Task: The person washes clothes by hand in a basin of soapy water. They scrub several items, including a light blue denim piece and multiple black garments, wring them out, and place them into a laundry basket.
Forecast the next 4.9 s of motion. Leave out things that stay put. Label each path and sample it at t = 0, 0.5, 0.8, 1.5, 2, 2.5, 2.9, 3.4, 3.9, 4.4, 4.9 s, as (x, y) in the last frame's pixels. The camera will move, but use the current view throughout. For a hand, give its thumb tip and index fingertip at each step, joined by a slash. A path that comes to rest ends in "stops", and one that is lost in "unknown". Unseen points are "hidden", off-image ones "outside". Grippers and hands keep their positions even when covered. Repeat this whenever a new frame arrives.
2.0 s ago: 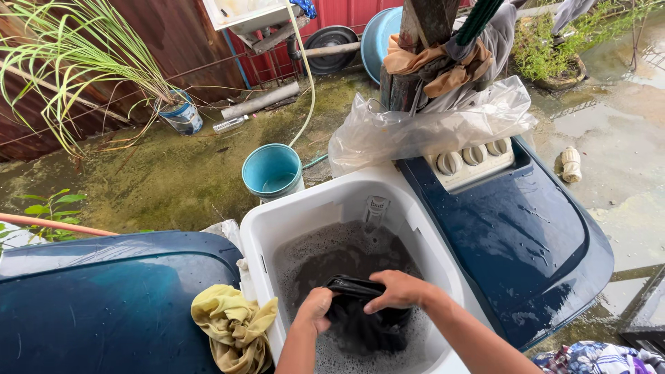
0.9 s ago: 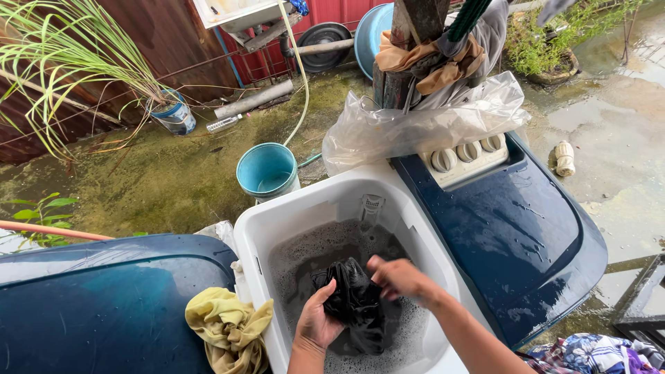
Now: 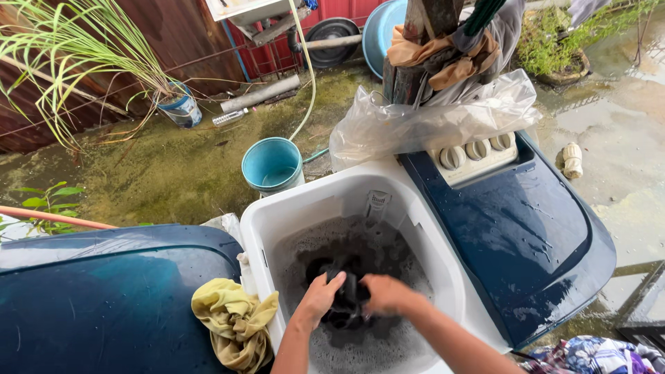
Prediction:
black wet garment: (346, 293) (354, 296) (370, 289) (362, 291) (354, 299) (372, 296) (361, 300) (365, 271) (339, 253) (351, 228) (367, 224)
left hand: (342, 274)/(348, 280) (349, 313)/(343, 305) (337, 302)/(339, 306) (360, 307)/(343, 298) (329, 286)/(349, 281) (354, 290)/(366, 286) (341, 275)/(366, 280) (350, 295)/(339, 292) (348, 243)/(352, 234) (324, 253)/(314, 253) (329, 236)/(324, 241)
right hand: (366, 305)/(364, 284) (360, 279)/(359, 284) (386, 242)/(383, 233) (376, 267)/(378, 273) (361, 260)/(367, 263) (368, 244)/(369, 256) (367, 262)/(372, 280) (388, 206)/(384, 199) (360, 274)/(364, 260) (415, 188)/(401, 181) (402, 187)/(393, 181)

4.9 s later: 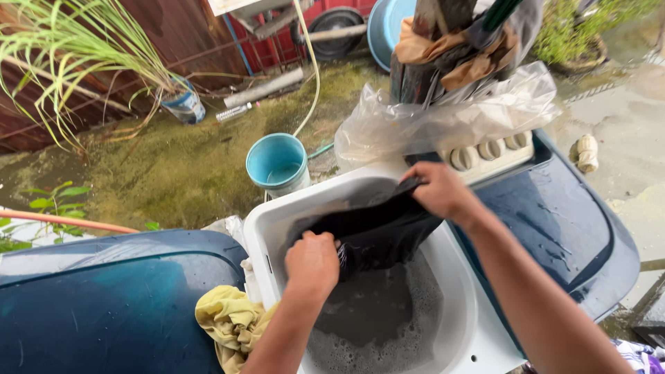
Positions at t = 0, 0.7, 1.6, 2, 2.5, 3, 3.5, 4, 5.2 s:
black wet garment: (374, 231) (356, 251) (354, 254) (367, 272) (411, 250) (354, 264) (372, 273) (388, 266) (383, 298)
left hand: (333, 243)/(327, 248) (355, 287)/(350, 292) (367, 276)/(368, 275) (352, 318)/(324, 283) (371, 269)/(348, 242) (354, 261)/(345, 250) (350, 256)/(363, 249) (339, 259)/(364, 257) (368, 251)/(374, 252)
right hand: (413, 191)/(403, 185) (391, 282)/(364, 258) (366, 290)/(364, 293) (372, 269)/(369, 261) (464, 223)/(439, 218) (403, 251)/(404, 260) (423, 246)/(385, 255) (378, 262)/(390, 249) (384, 285)/(376, 292)

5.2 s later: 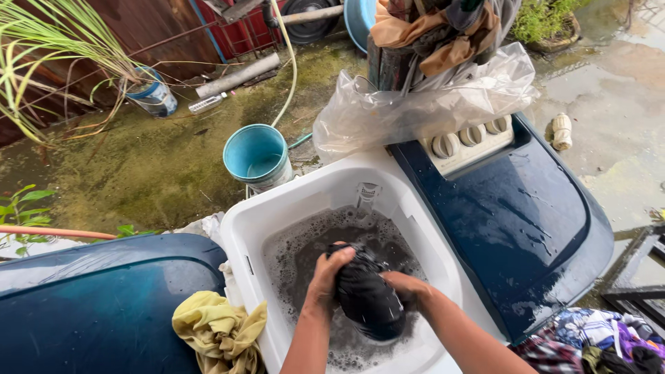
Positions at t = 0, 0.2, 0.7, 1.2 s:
black wet garment: (367, 294) (365, 279) (366, 266) (387, 291)
left hand: (347, 249)/(354, 250) (315, 244)/(333, 242) (320, 247)/(337, 239) (397, 309)/(408, 287)
right hand: (368, 281)/(361, 288) (394, 248)/(364, 254) (399, 231)/(375, 245) (364, 241)/(366, 253)

